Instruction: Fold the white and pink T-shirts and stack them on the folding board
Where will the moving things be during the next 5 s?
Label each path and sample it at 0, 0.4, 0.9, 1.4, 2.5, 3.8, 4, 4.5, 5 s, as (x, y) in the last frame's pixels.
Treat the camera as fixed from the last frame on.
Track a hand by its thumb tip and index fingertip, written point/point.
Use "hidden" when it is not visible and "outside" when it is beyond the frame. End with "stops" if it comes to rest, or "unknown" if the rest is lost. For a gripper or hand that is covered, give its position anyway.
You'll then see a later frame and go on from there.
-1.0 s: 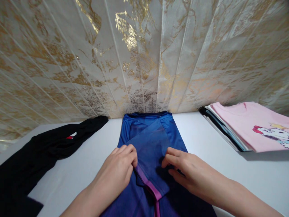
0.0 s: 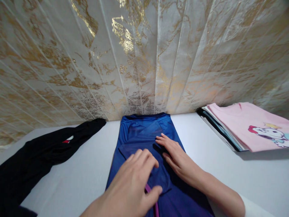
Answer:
blue and magenta T-shirt: (151, 166) (148, 161) (151, 156) (152, 160) (152, 163) (151, 162) (150, 162) (149, 166) (145, 167)
left hand: (150, 176)/(154, 167) (157, 181)/(162, 177) (155, 172)/(162, 174) (153, 165)/(149, 164) (145, 182)/(148, 169) (152, 187)/(160, 185) (161, 199)/(162, 191) (162, 205)/(176, 202) (163, 206)/(175, 194)
right hand: (166, 154)/(155, 143) (168, 156)/(155, 146) (175, 174)/(174, 175) (175, 179)/(169, 178) (179, 183)/(168, 176) (170, 166)/(166, 179) (173, 165)/(163, 168) (172, 157)/(160, 150) (157, 157)/(151, 142)

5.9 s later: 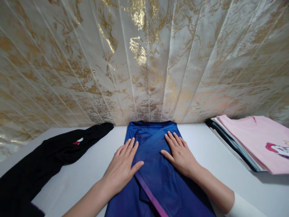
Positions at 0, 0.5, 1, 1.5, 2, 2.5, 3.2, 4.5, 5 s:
blue and magenta T-shirt: (154, 174) (154, 181) (154, 186) (154, 165) (155, 166) (158, 167) (159, 172) (156, 172) (154, 169)
left hand: (142, 161)/(139, 143) (140, 166)/(132, 146) (135, 198)/(128, 170) (139, 140)/(135, 131) (137, 137)/(135, 127) (156, 141)/(153, 140) (154, 140)/(152, 138) (161, 191)/(170, 178) (155, 197)/(158, 163)
right hand: (161, 150)/(166, 135) (159, 154)/(164, 137) (161, 159)/(168, 143) (166, 140)/(171, 129) (180, 130)/(179, 125) (174, 125)/(174, 126) (172, 124)/(172, 125) (164, 163)/(163, 145) (162, 161)/(161, 143)

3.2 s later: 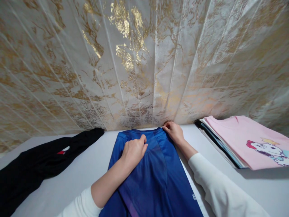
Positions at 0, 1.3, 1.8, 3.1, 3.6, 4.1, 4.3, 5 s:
blue and magenta T-shirt: (151, 178) (146, 178) (145, 175) (143, 176) outside outside outside outside
left hand: (145, 145)/(144, 143) (150, 198)/(160, 184) (146, 206)/(148, 169) (120, 144)/(119, 133) outside unknown
right hand: (163, 127)/(164, 128) (155, 168)/(155, 150) (153, 166)/(152, 148) (128, 168)/(129, 147) outside outside outside/(176, 197) (161, 157)/(164, 143)

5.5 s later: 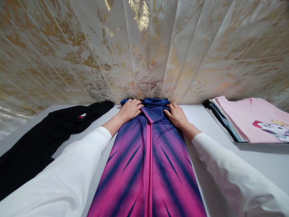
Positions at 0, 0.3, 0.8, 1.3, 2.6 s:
blue and magenta T-shirt: (150, 154) (149, 170) (150, 196) (150, 208) outside
left hand: (141, 111)/(144, 107) (137, 141)/(140, 127) outside/(147, 209) outside/(147, 213) outside
right hand: (164, 110)/(166, 107) (171, 126)/(168, 118) outside outside outside

